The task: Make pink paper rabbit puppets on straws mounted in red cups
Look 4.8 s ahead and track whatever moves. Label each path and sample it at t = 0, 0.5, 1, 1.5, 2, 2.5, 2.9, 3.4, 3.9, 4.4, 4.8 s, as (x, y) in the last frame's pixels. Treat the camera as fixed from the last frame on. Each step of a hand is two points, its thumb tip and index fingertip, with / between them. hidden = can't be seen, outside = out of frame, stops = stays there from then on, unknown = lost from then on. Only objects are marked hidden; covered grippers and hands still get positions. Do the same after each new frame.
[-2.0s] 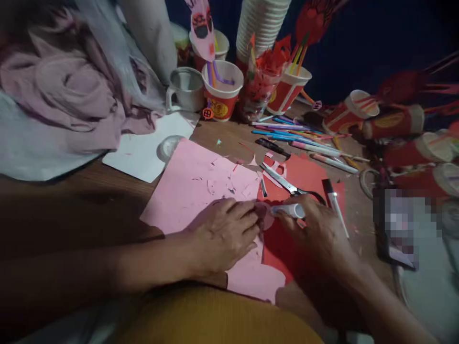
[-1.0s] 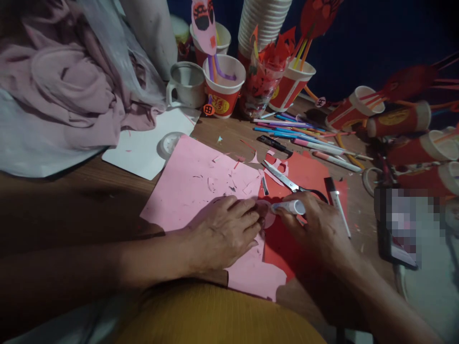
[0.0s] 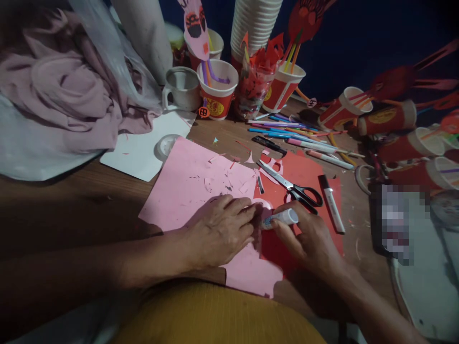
white glue stick: (281, 219) (323, 194) (328, 200) (325, 203) (335, 190) (325, 136) (306, 127) (301, 126) (264, 165) (251, 171) (257, 174)
pink paper rabbit face: (262, 214) (264, 214) (271, 207) (267, 185) (262, 186) (262, 183) (261, 185) (259, 185) (288, 215) (291, 210) (294, 214)
left hand: (254, 237)/(254, 228) (255, 227)/(264, 220) (261, 193)/(262, 198) (256, 174)/(251, 182) (252, 175)/(246, 184) (250, 174)/(244, 183) (252, 173)/(243, 183) (250, 174)/(242, 183) (268, 188)/(270, 194) (266, 191)/(266, 198) (270, 191)/(274, 201)
right hand: (275, 222)/(274, 223) (332, 188)/(320, 193) (339, 194)/(325, 201) (336, 194)/(320, 203) (352, 191)/(331, 186) (332, 140)/(325, 134) (315, 131)/(311, 124) (309, 130)/(307, 125) (277, 179)/(278, 170) (282, 175)/(259, 204) (285, 174)/(256, 194)

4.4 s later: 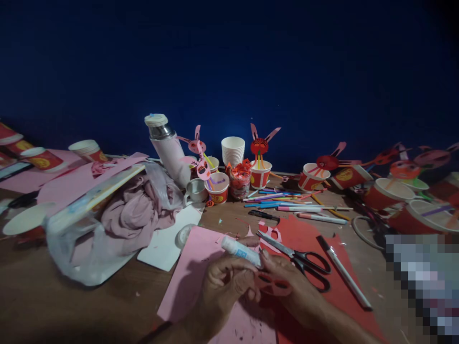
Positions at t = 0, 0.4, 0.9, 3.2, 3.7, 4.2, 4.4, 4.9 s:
pink paper rabbit face: (273, 285) (273, 288) (272, 288) (265, 281) (263, 286) (261, 287) (263, 284) (260, 283)
left hand: (251, 270)/(255, 276) (253, 270)/(259, 277) (253, 271)/(261, 278) (246, 269)/(251, 276) (246, 269)/(250, 274) (245, 269)/(246, 273) (246, 269)/(246, 270) (248, 269)/(247, 268)
right hand: (262, 252)/(253, 282) (261, 253)/(249, 273) (260, 253)/(252, 278) (251, 271)/(251, 285) (252, 277)/(253, 283) (255, 270)/(255, 289) (250, 283)/(255, 277) (250, 289)/(254, 278)

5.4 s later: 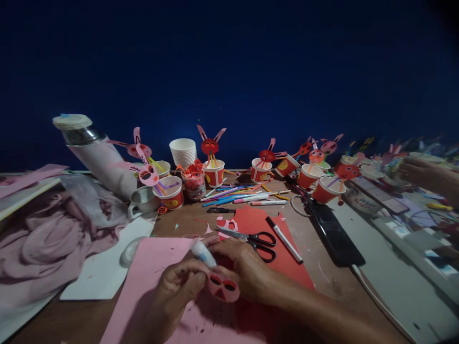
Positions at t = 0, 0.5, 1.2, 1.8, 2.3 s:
white glue stick: (204, 254) (245, 199) stops
pink paper rabbit face: (217, 274) (223, 278) (221, 275) (220, 276) (215, 265)
right hand: (211, 269)/(199, 263) (244, 201)/(243, 200) (348, 246)/(343, 240) (355, 247)/(342, 239) (232, 255)/(227, 257)

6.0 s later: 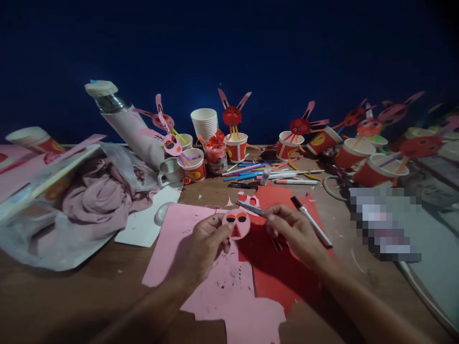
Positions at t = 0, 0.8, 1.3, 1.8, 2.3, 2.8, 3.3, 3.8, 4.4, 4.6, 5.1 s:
pink paper rabbit face: (236, 224) (223, 212) (226, 215) (230, 222) (231, 223) (236, 232) (247, 247) (249, 264) (257, 274) (254, 255) (256, 255)
pink paper rabbit ear with black stripe: (276, 242) (276, 242) (275, 235) (273, 228) (272, 222) (278, 223) (266, 230) (269, 244) (267, 250) (259, 231) (262, 233)
left hand: (233, 222)/(230, 227) (223, 211)/(223, 212) (226, 214)/(226, 211) (227, 218)/(224, 216) (229, 218)/(227, 219) (235, 223)/(233, 229) (245, 235)/(244, 242) (249, 250)/(249, 252) (256, 260)/(252, 260) (249, 245)/(250, 252) (251, 247)/(252, 253)
right hand: (268, 215)/(268, 221) (277, 231)/(280, 237) (274, 231)/(279, 235) (279, 232)/(277, 233) (276, 224)/(273, 228) (276, 213)/(279, 217) (269, 221)/(272, 221) (273, 237)/(274, 234) (271, 248)/(268, 242) (268, 230)/(261, 226) (260, 235)/(263, 243)

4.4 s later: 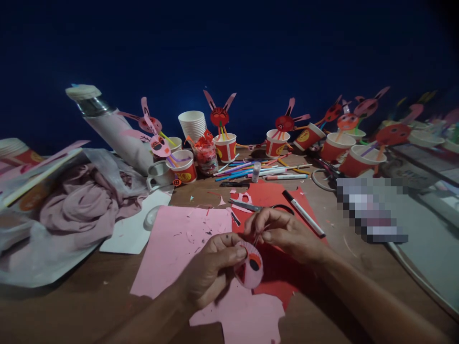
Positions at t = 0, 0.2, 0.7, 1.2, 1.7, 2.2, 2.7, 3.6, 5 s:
pink paper rabbit face: (250, 265) (246, 247) (248, 247) (242, 246) (243, 246) (241, 246) (242, 247) (237, 251) (243, 238)
pink paper rabbit ear with black stripe: (257, 237) (249, 221) (252, 223) (256, 219) (257, 220) (254, 219) (255, 220) (247, 224) (254, 213)
left hand: (248, 250)/(244, 252) (241, 237)/(242, 244) (243, 239)/(245, 245) (238, 235)/(236, 241) (239, 234)/(236, 242) (238, 233)/(236, 242) (239, 235)/(240, 240) (239, 237)/(239, 241) (232, 228)/(237, 229)
right hand: (261, 236)/(258, 230) (258, 220)/(251, 217) (251, 225)/(254, 234) (253, 221)/(256, 231) (253, 222)/(256, 232) (249, 230)/(254, 230) (250, 233)/(252, 229) (249, 233)/(250, 226) (253, 227)/(257, 234)

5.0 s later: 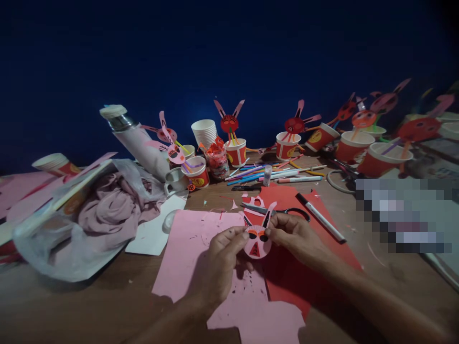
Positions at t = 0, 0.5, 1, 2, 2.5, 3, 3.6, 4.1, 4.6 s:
pink paper rabbit face: (257, 242) (253, 242) (252, 240) (207, 207) (204, 212) (208, 215) (212, 217) (226, 225) (232, 233)
pink paper rabbit ear with black stripe: (268, 216) (265, 216) (261, 214) (213, 180) (211, 185) (214, 188) (218, 191) (236, 200) (245, 208)
pink paper rabbit ear with black stripe: (247, 220) (247, 220) (247, 220) hidden hidden hidden (252, 210) (244, 204) (228, 208)
right hand: (267, 230)/(271, 238) (263, 231)/(267, 240) (265, 227)/(265, 235) (248, 215)/(254, 222) (251, 219)/(254, 225) (252, 218)/(253, 224) (255, 214)/(256, 219) (244, 202)/(248, 204) (230, 211)/(239, 209)

